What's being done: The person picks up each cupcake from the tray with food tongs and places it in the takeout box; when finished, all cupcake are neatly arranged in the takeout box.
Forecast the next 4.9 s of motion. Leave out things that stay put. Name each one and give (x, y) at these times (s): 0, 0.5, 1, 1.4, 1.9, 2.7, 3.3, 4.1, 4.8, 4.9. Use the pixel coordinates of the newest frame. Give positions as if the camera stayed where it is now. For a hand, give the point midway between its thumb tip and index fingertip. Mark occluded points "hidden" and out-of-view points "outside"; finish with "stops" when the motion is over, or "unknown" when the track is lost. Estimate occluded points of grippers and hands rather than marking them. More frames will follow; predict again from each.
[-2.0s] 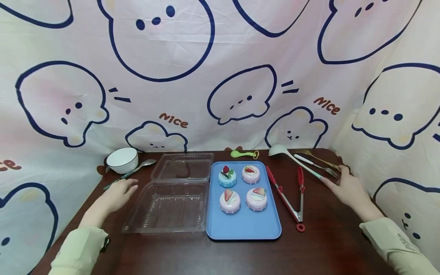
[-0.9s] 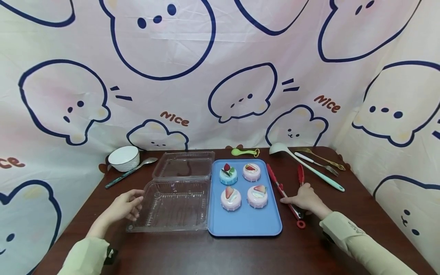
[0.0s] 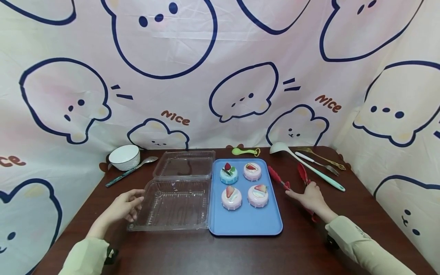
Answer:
red food tongs: (286, 186) (295, 183) (281, 213) (279, 217) (279, 217) (241, 188) (185, 202) (176, 205) stops
pink cupcake with strawberry and leaf: (258, 196) (258, 196) (258, 196) (258, 196) (258, 194) (216, 165) (164, 187) (160, 194) (160, 198) (161, 198)
right hand: (295, 189) (304, 184) (290, 211) (284, 213) (284, 214) (246, 185) (191, 197) (181, 202) stops

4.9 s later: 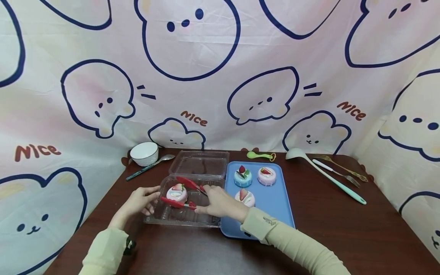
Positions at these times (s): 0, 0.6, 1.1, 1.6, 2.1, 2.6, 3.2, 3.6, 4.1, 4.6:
red food tongs: (189, 205) (207, 205) (249, 212) (264, 221) (265, 224) (266, 224) (259, 209) (238, 209) (214, 217) (207, 218)
pink cupcake with strawberry wedge: (245, 198) (245, 198) (245, 198) (245, 198) (245, 198) (246, 199) (238, 182) (215, 184) (190, 199) (184, 205)
right hand: (194, 201) (212, 198) (255, 204) (272, 216) (270, 221) (271, 221) (265, 206) (242, 206) (221, 218) (215, 218)

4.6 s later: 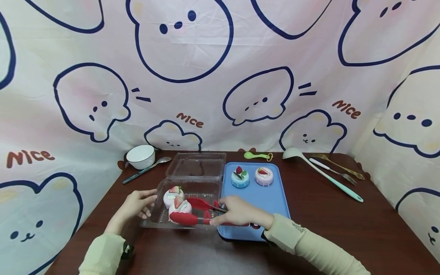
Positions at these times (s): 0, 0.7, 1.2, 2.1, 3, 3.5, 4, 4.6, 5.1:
red food tongs: (203, 220) (200, 217) (200, 217) (254, 187) (279, 194) (278, 194) (280, 193) (271, 188) (239, 200)
pink cupcake with watermelon slice: (264, 176) (264, 176) (264, 176) (264, 176) (264, 176) (264, 175) (264, 171) (253, 161) (215, 172)
right hand: (212, 219) (207, 217) (207, 217) (260, 186) (284, 197) (283, 198) (284, 196) (275, 190) (244, 202)

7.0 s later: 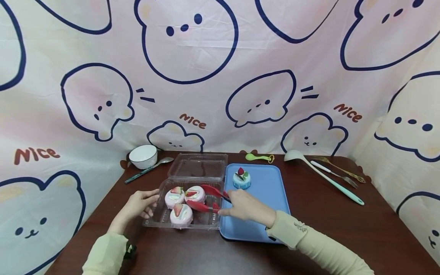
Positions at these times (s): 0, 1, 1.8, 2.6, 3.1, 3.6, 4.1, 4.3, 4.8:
red food tongs: (213, 209) (210, 208) (211, 208) (230, 194) (258, 191) (257, 195) stops
right hand: (218, 209) (215, 207) (215, 207) (236, 196) (265, 190) (263, 198) stops

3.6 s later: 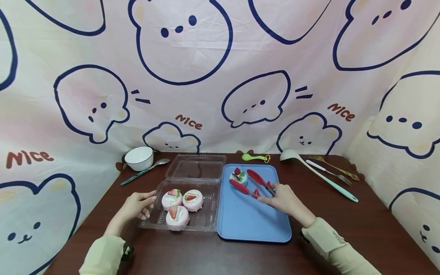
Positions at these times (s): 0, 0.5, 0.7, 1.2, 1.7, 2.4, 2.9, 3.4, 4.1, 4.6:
red food tongs: (254, 195) (253, 195) (252, 196) (254, 196) (252, 194) (238, 210) (229, 225) (226, 225) (221, 222) (220, 221)
blue cupcake with berry and leaves: (239, 179) (238, 179) (239, 179) (239, 179) (235, 171) (212, 186) (202, 203) (199, 206) (199, 211) (199, 211)
right hand: (260, 197) (258, 197) (258, 198) (259, 198) (257, 195) (243, 208) (235, 222) (233, 224) (227, 214) (225, 215)

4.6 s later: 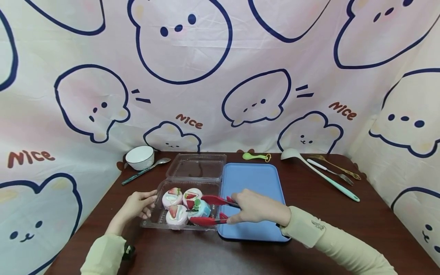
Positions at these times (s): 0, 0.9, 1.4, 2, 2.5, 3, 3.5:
red food tongs: (220, 221) (219, 222) (231, 215) (270, 199) (296, 189) (310, 191) (304, 194)
right hand: (226, 215) (225, 215) (237, 210) (276, 197) (306, 188) (321, 192) (315, 195)

